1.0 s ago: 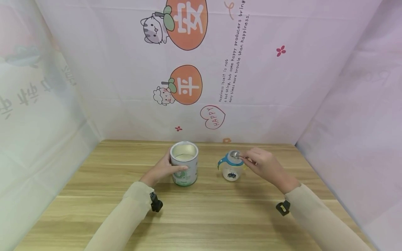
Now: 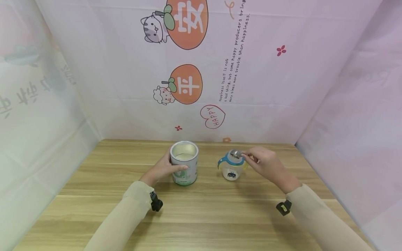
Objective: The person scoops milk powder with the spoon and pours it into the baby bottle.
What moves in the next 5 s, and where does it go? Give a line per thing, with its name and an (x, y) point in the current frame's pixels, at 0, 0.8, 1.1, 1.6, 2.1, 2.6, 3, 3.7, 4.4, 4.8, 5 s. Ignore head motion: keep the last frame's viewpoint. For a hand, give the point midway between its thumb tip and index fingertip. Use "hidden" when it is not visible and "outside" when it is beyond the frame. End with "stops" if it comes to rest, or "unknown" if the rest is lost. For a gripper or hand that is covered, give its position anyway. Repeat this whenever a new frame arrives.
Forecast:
metal measuring spoon: (241, 155) (243, 150) (244, 148) (242, 146) (230, 143) (210, 141) (200, 141) (192, 146) (190, 150) (190, 152) (188, 153)
right hand: (246, 156) (256, 146) (259, 144) (258, 142) (246, 138) (227, 135) (216, 136) (206, 139) (197, 143) (194, 147) (193, 148)

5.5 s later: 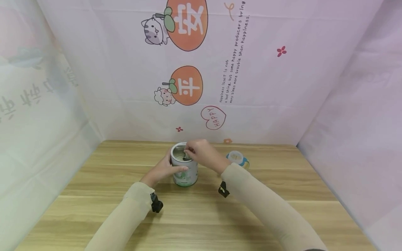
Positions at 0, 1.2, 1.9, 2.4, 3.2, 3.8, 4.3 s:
metal measuring spoon: (187, 155) (184, 156) (187, 151) (189, 151) (190, 150) stops
right hand: (189, 152) (187, 154) (196, 144) (200, 143) (201, 143) (203, 141) (204, 140)

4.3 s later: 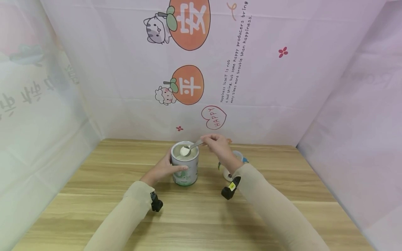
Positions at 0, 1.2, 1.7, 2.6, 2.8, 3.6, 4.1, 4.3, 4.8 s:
metal measuring spoon: (192, 147) (202, 143) (214, 141) (238, 143) (242, 145) (245, 150) (244, 152) (243, 152) (241, 154)
right hand: (205, 139) (217, 136) (229, 135) (252, 138) (256, 140) (260, 145) (258, 145) (256, 146) (252, 149)

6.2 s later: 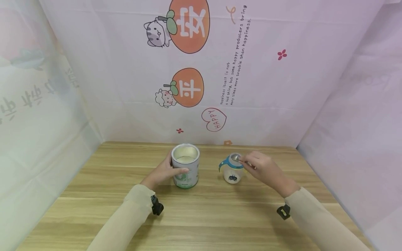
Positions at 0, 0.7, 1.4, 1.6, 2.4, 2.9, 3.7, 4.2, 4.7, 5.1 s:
metal measuring spoon: (241, 160) (242, 157) (244, 152) (245, 152) (240, 151) (227, 147) (205, 145) (194, 148) (190, 151) (188, 153)
right hand: (245, 163) (248, 160) (256, 149) (257, 147) (256, 145) (242, 141) (221, 138) (208, 140) (200, 144) (195, 147)

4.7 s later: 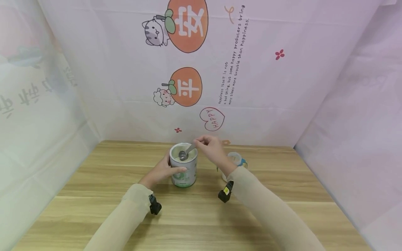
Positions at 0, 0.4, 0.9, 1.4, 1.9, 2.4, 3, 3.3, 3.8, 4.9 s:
metal measuring spoon: (188, 151) (186, 152) (186, 156) (184, 158) (181, 157) (181, 156) (181, 156) (183, 155) (186, 153) (189, 152)
right hand: (198, 143) (193, 146) (190, 150) (186, 155) (183, 157) (183, 158) (184, 153) (187, 149) (194, 147) (200, 144)

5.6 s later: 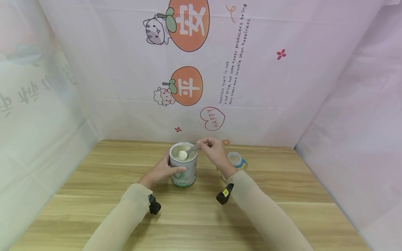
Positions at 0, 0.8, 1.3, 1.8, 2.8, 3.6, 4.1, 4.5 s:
metal measuring spoon: (189, 151) (191, 148) (192, 147) (196, 147) (211, 144) (232, 145) (240, 146) (243, 148)
right hand: (202, 144) (206, 141) (206, 141) (211, 140) (227, 138) (247, 139) (254, 140) (258, 142)

